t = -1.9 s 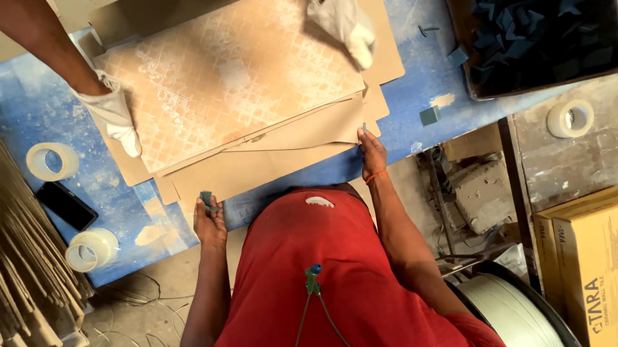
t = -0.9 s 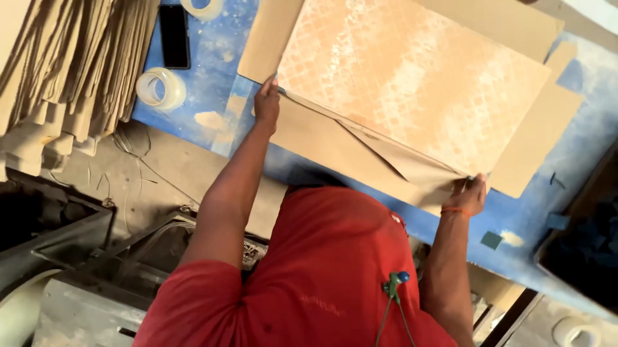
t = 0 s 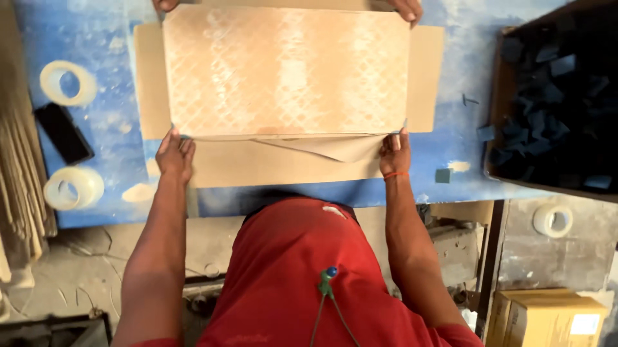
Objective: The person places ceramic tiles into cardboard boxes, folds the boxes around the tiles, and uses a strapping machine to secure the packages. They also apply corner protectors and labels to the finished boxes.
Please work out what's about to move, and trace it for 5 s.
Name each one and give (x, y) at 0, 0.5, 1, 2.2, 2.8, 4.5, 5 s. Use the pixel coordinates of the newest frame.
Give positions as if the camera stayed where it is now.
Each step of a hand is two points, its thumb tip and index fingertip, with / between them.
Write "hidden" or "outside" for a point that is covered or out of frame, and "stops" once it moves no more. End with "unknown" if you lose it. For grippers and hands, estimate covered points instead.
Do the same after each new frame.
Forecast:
stack of ceramic tiles: (288, 73) (288, 73) (288, 73) (288, 73) (288, 73) (308, 136) (322, 324)
yellow cardboard tile box: (285, 162) (285, 162) (291, 163) (302, 163) (297, 167) (289, 178) (274, 320)
left hand: (174, 132)/(175, 129) (169, 137)/(171, 133) (172, 133)/(160, 137) (201, 139)/(167, 128) (239, 138)/(183, 120) (269, 73)/(305, 75) unknown
right hand: (407, 130)/(401, 129) (404, 135)/(399, 133) (403, 134)/(421, 138) (383, 137)/(390, 116) (389, 156)/(384, 146) (354, 185)/(377, 173) outside

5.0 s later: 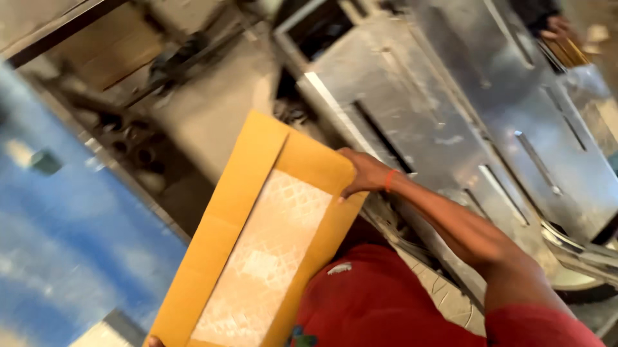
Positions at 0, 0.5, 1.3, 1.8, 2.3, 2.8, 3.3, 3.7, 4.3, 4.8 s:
stack of ceramic tiles: (261, 262) (434, 191) (457, 195) (449, 200) (441, 202) (452, 202) (503, 141) (514, 140) (508, 138) (499, 121)
yellow cardboard tile box: (311, 260) (473, 217) (486, 230) (471, 231) (462, 235) (480, 229) (521, 169) (525, 174) (526, 174) (496, 174)
right hand: (342, 202)/(335, 158) (521, 174)/(525, 139) (464, 204)/(496, 202) (467, 204)/(497, 201) (452, 213)/(479, 207) (441, 241)/(464, 234) (492, 174)/(513, 171) (459, 211)/(483, 210) (463, 212)/(483, 209) (444, 202)/(453, 201)

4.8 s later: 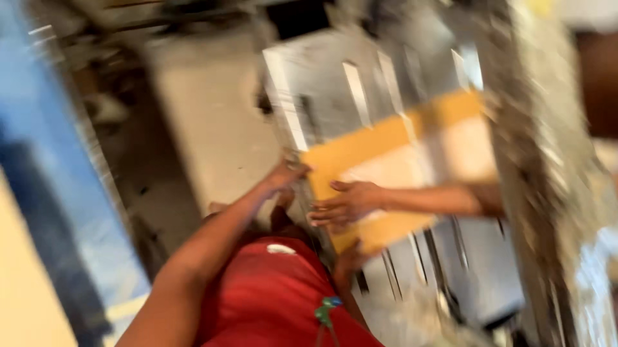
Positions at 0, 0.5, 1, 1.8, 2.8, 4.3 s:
stack of ceramic tiles: (425, 169) (399, 176) hidden hidden hidden hidden
yellow cardboard tile box: (406, 217) (380, 153) hidden hidden hidden hidden
dark green corner protector: hidden hidden hidden hidden (34, 246) (82, 346)
left hand: (310, 169)/(289, 159) (207, 194)/(200, 189) (114, 163)/(121, 161) (61, 137)/(81, 148) (33, 255)/(41, 247) outside
right hand: (362, 232)/(368, 232) (355, 178)/(337, 200) (130, 84)/(133, 51) outside outside outside

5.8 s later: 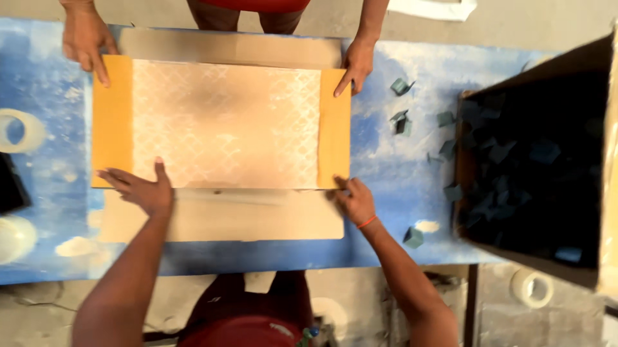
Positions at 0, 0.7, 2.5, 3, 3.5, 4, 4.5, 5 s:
stack of ceramic tiles: (225, 125) (225, 125) outside outside outside outside outside outside
yellow cardboard tile box: (224, 216) (235, 193) outside outside outside outside outside outside
left hand: (162, 160)/(105, 172) (145, 214)/(119, 166) unknown
right hand: (338, 196)/(333, 189) (330, 192)/(328, 184) outside outside outside outside outside outside

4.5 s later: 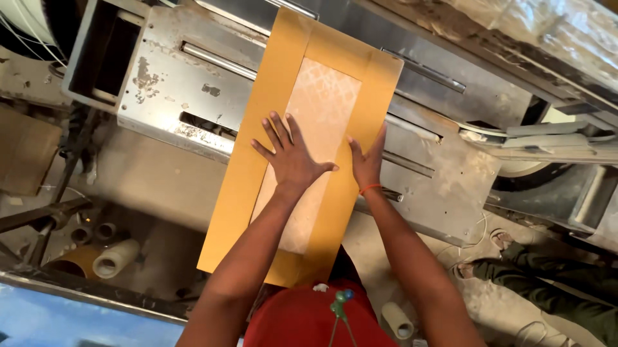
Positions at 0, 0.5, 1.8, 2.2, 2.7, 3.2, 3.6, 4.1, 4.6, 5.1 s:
stack of ceramic tiles: (307, 154) (299, 171) (293, 172) (311, 121) (316, 94) (298, 114) (270, 160) hidden hidden hidden
yellow cardboard tile box: (343, 183) (341, 207) (329, 202) (351, 141) (353, 120) (338, 141) (234, 150) hidden hidden hidden
left hand: (336, 168)/(284, 115) (334, 172)/(290, 118) (211, 246)/(218, 236) (223, 205)/(227, 197) (258, 146)/(235, 166) (265, 143)/(232, 162) (233, 185)/(239, 162) (101, 317)/(90, 321) outside outside
right hand: (351, 139)/(386, 123) outside (331, 205)/(359, 185) (344, 167)/(372, 149) (344, 117)/(379, 75) (348, 23)/(401, 17) (188, 225)/(163, 206) (84, 312)/(63, 305) outside outside

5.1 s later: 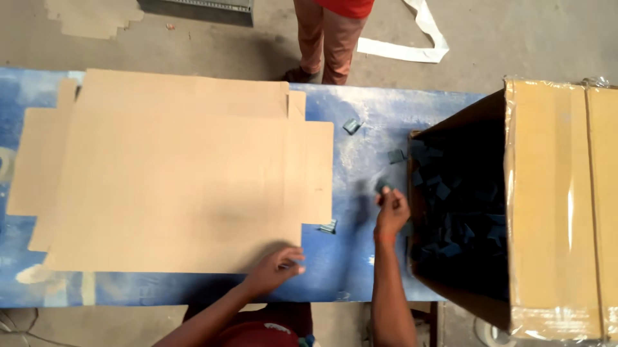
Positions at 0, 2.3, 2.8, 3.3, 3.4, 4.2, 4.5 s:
dark green corner protector: (383, 186) (270, 255) (268, 257) (270, 259) (270, 258) (279, 259) (281, 260)
right hand: (387, 190)/(387, 190) (265, 258)/(272, 251) (265, 260)/(273, 254) (269, 262)/(276, 256) (269, 263)/(276, 256) (276, 264)/(283, 256) (278, 264)/(285, 256)

